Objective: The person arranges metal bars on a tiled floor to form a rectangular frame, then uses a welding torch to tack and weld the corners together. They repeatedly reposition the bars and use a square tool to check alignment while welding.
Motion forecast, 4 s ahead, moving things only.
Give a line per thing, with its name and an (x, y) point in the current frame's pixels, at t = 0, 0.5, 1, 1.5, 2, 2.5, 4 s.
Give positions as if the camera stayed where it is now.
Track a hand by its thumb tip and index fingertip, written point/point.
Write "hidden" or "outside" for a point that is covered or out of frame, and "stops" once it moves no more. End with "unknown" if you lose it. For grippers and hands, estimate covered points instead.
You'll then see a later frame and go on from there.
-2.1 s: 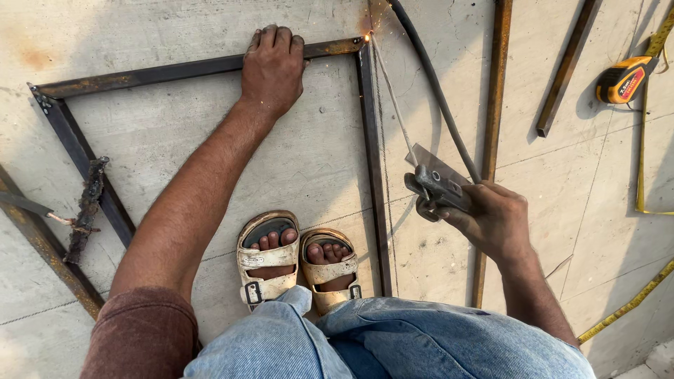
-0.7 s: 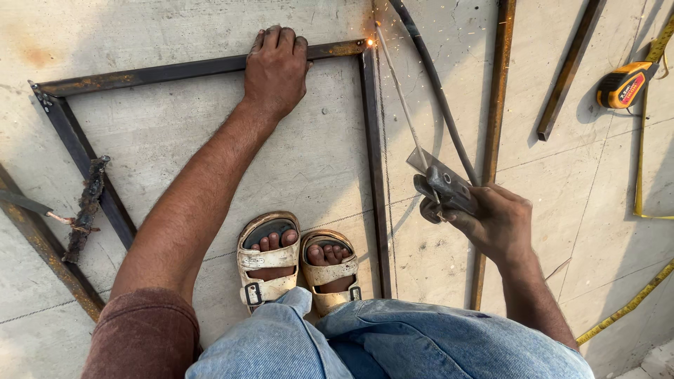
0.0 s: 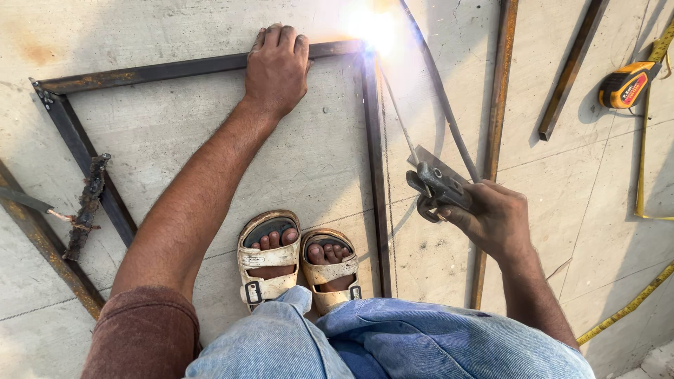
welding electrode holder with cable: (447, 189) (494, 159) (535, 132) (573, 107) stops
metal try square: (430, 160) (430, 160) (430, 160) (430, 160) (430, 160) (443, 182) (325, 75)
three-sided welded steel frame: (205, 64) (238, 70) (221, 52) (213, 61) (219, 64) stops
left hand: (313, 61)/(300, 39) (303, 67)/(305, 50) (275, 62)/(276, 38) (281, 67)/(275, 45) (282, 65)/(276, 43) (323, 112)/(309, 81) (272, 74)/(282, 88)

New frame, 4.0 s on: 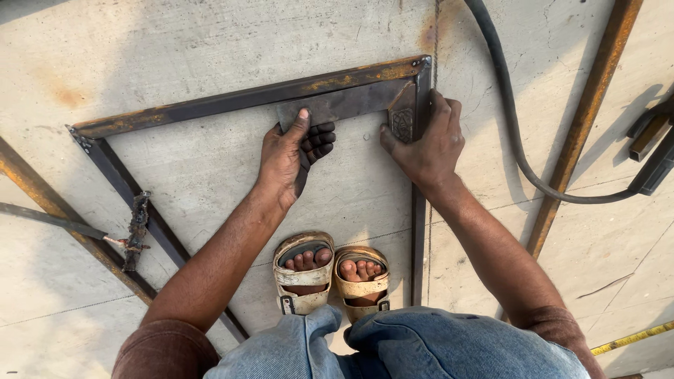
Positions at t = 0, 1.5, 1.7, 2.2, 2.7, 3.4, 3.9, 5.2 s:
metal try square: (363, 102) (360, 96) (360, 96) (360, 96) (360, 96) (360, 96) (356, 94) (371, 232)
three-sided welded steel frame: (253, 97) (240, 79) (241, 78) (240, 75) (239, 71) (238, 81) (247, 87) (247, 87)
ground clamp with cable: (137, 231) (137, 231) (137, 231) (137, 231) (137, 231) (137, 231) (137, 231) (135, 206)
left hand: (303, 111)/(314, 118) (213, 115)/(183, 99) (212, 111)/(181, 98) (209, 108)/(178, 92) (214, 108)/(175, 92) (268, 117)/(246, 95) (315, 150)/(302, 130) (145, 285)/(126, 258)
right hand: (386, 131)/(437, 91) (407, 289)/(421, 293) (405, 290)/(419, 294) (402, 288)/(415, 293) (402, 296)/(421, 298) (462, 222)/(487, 213) (390, 165)/(402, 125) (399, 278)/(412, 230)

